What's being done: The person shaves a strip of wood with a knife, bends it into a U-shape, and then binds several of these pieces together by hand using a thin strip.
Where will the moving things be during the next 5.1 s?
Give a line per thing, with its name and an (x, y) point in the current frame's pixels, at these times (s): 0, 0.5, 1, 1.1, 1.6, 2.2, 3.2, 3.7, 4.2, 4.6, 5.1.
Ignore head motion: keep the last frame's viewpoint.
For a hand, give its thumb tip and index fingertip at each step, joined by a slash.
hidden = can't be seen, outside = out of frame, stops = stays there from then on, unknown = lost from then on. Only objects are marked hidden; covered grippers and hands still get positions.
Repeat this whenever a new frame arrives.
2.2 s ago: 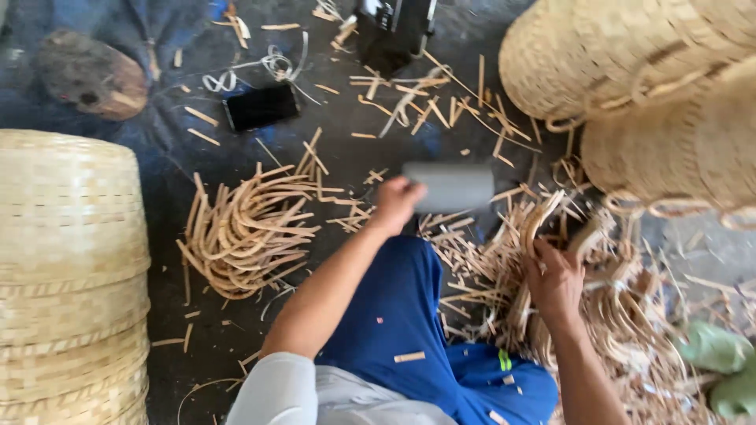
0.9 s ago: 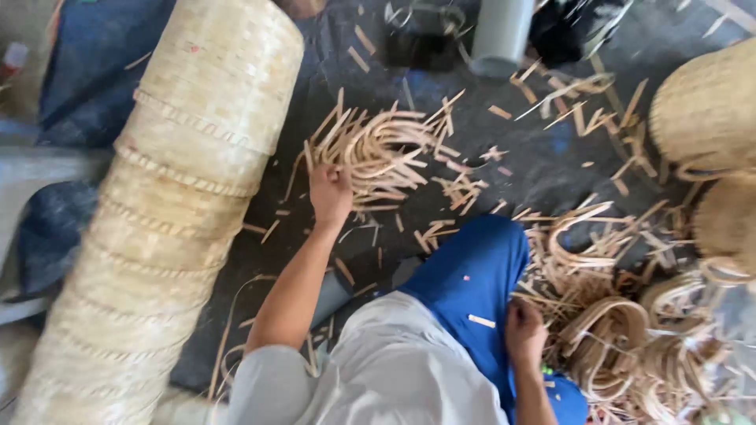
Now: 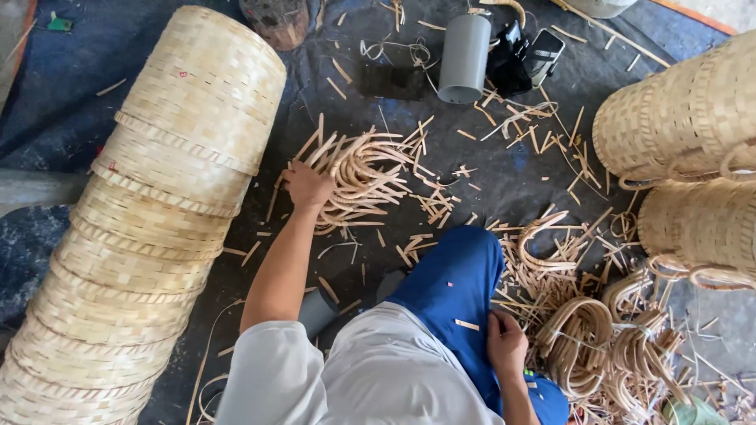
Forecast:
pair of U-shaped wood strips: hidden hidden hidden hidden hidden hidden hidden hidden (353, 145) (438, 205) (508, 259)
left hand: (330, 175)/(291, 165) (307, 182)/(287, 172) (286, 186)/(258, 186) (291, 185)/(264, 187) (304, 179)/(280, 182) (312, 178)/(288, 176) (293, 185)/(272, 179) (347, 162)/(309, 150) (344, 162)/(335, 150) (429, 212)/(422, 197) (446, 221)/(451, 217)
right hand: (494, 316)/(495, 311) outside/(749, 320) outside outside outside outside (673, 304)/(702, 267) (421, 305)/(445, 276) (451, 289)/(461, 272) (411, 268)/(430, 236) (454, 274)/(476, 255)

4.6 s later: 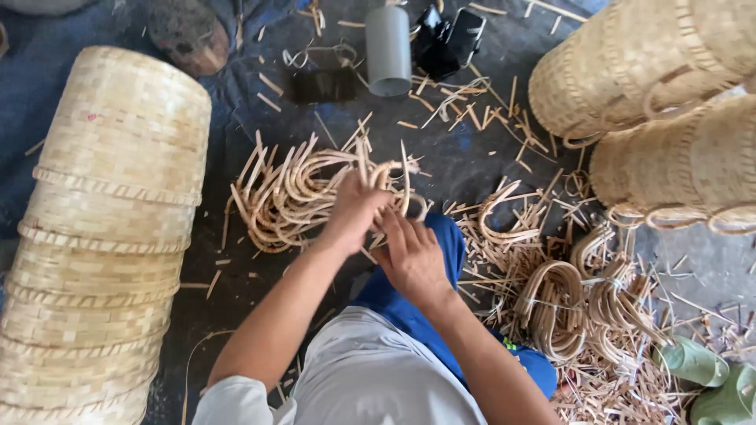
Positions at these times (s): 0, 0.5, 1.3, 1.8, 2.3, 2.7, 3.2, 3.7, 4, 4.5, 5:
pair of U-shaped wood strips: (378, 177) (422, 205) (423, 213) (441, 201) (401, 199) (421, 197) (471, 151) (494, 148) stops
left hand: (389, 192)/(381, 178) (406, 198)/(412, 193) (427, 221)/(417, 180) (386, 199)/(393, 189) (410, 232)/(412, 205) (428, 232)/(432, 210) (344, 234)/(329, 235) (334, 228)/(315, 233) (353, 221)/(347, 220) (435, 248)/(436, 230) (429, 267)/(433, 239)
right hand: (379, 249)/(389, 214) (420, 246)/(438, 224) (435, 266)/(442, 253) (434, 234)/(443, 223) (404, 251)/(406, 231) (422, 246)/(427, 230) (487, 190)/(483, 182) (401, 182)/(410, 178) (473, 167)/(478, 164) (442, 241)/(435, 229) (437, 247)/(435, 237)

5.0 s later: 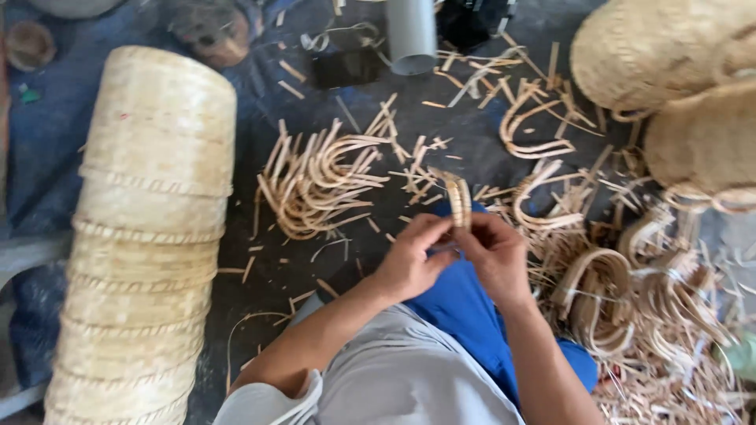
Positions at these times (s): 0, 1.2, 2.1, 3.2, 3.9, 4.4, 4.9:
pair of U-shaped wood strips: (458, 201) (427, 181) (513, 172) (478, 209) (449, 184) (447, 156) (484, 98)
pair of U-shaped wood strips: hidden hidden hidden hidden (573, 206) (549, 233) (567, 285)
left hand: (450, 250)/(455, 222) (398, 211)/(398, 193) (402, 233)/(407, 222) (478, 238)/(479, 233) (461, 224)/(461, 218) (452, 195)/(450, 186) (479, 130)/(477, 119)
right hand: (461, 231)/(460, 221) (424, 221)/(430, 209) (485, 210)/(490, 203) (480, 252)/(476, 239) (534, 248)/(539, 237) (523, 283)/(536, 275) (541, 316)/(554, 312)

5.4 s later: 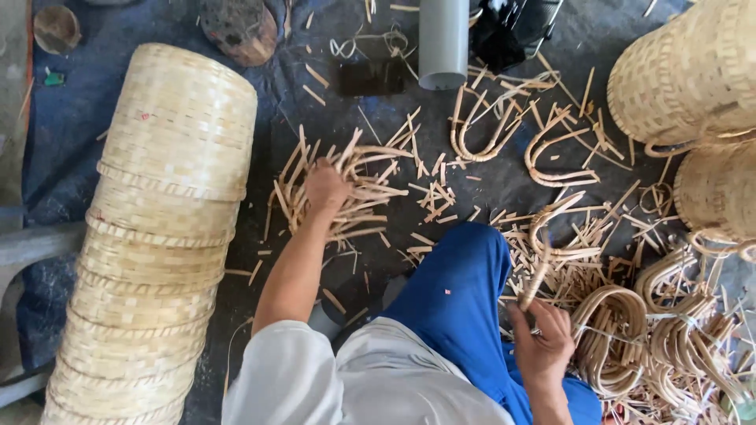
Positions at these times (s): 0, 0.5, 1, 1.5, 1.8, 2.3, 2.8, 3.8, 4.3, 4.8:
pair of U-shaped wood strips: (534, 281) (488, 237) (471, 238) (477, 234) (483, 239) (498, 244) (498, 247) (501, 259) (525, 271) (529, 263)
left hand: (343, 175)/(328, 167) (370, 196)/(374, 202) (417, 233)/(419, 230) (332, 200)/(322, 194) (364, 219)/(366, 218) (461, 287)/(465, 270) (476, 292)/(474, 275) (473, 293)/(484, 277) (470, 289)/(487, 273) (477, 277)/(483, 265)
right hand: (512, 310)/(525, 299) (464, 281)/(475, 267) (460, 273)/(464, 268) (462, 270)/(466, 265) (466, 270)/(469, 267) (478, 279)/(476, 267) (481, 289)/(479, 272) (480, 284)/(474, 281) (515, 289)/(506, 284) (519, 297)/(516, 280)

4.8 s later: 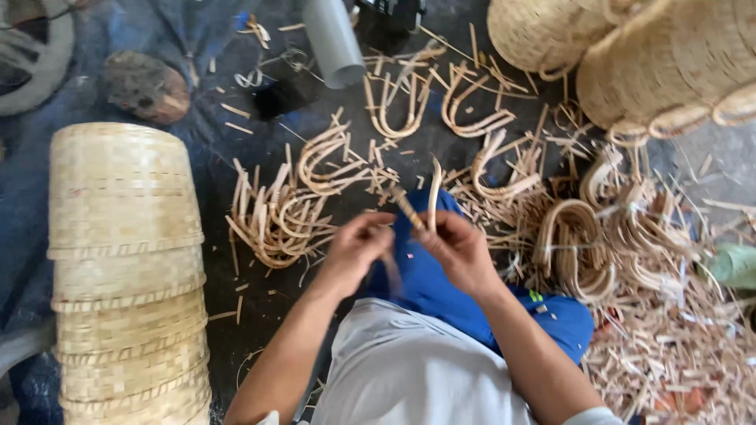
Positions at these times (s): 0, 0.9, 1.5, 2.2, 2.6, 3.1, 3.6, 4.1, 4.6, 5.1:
pair of U-shaped wood strips: (422, 203) (528, 128) stops
pair of U-shaped wood strips: hidden (352, 129) (361, 148) (389, 175) (347, 175) (370, 214) (387, 226) (398, 222) (394, 223) (402, 223)
pair of U-shaped wood strips: (327, 161) (327, 161) (327, 161) (312, 174) (345, 189) (374, 195) (384, 198) (384, 197) (385, 211) (389, 213)
left hand: (388, 235)/(392, 223) (340, 196)/(326, 183) (396, 213)/(388, 200) (292, 181)/(276, 174) (327, 190)/(320, 181) (371, 225)/(372, 199) (385, 233)/(382, 201) (381, 233)/(381, 208) (398, 242)/(402, 226) (408, 249)/(405, 228)
right hand: (424, 234)/(418, 222) (518, 157)/(515, 155) (405, 203)/(401, 199) (433, 210)/(426, 213) (376, 218)/(380, 211) (382, 243)/(384, 230) (399, 245)/(396, 232) (406, 236)/(406, 229) (402, 242)/(402, 230) (409, 238)/(408, 220)

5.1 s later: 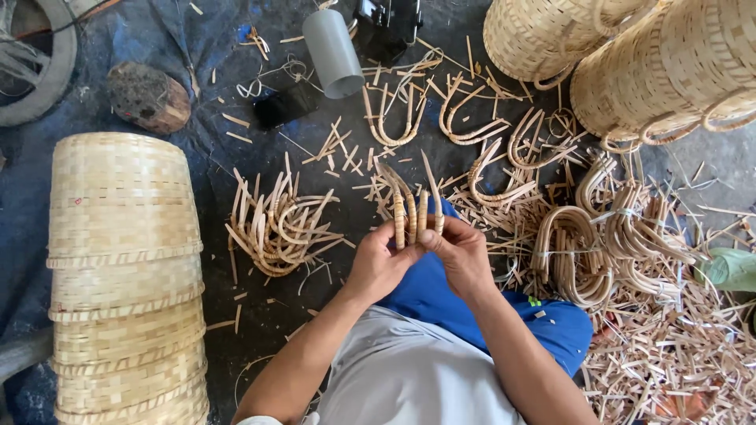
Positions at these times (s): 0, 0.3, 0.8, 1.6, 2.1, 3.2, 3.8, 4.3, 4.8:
pair of U-shaped wood strips: (430, 210) (437, 206) (425, 210) (424, 202) (417, 201) (450, 83) (443, 88) stops
pair of U-shaped wood strips: (403, 213) (396, 200) (387, 202) (391, 205) (388, 209) (333, 186) (344, 171) (362, 180) (362, 184)
single U-shaped wood strip: hidden hidden hidden hidden hidden hidden hidden (264, 215) (338, 200)
left hand: (424, 244)/(421, 225) (414, 240)/(413, 227) (406, 242)/(402, 227) (413, 245)/(409, 226) (411, 247)/(408, 232) (351, 220)/(347, 216) (363, 217)/(359, 196) (275, 223)/(257, 223) (334, 225)/(327, 221)
right hand: (424, 235)/(423, 218) (442, 229)/(443, 212) (451, 206)/(435, 207) (435, 224)/(427, 206) (421, 233)/(419, 208) (449, 112)/(440, 104) (372, 211)/(369, 206) (379, 207)/(385, 201) (366, 212)/(371, 206)

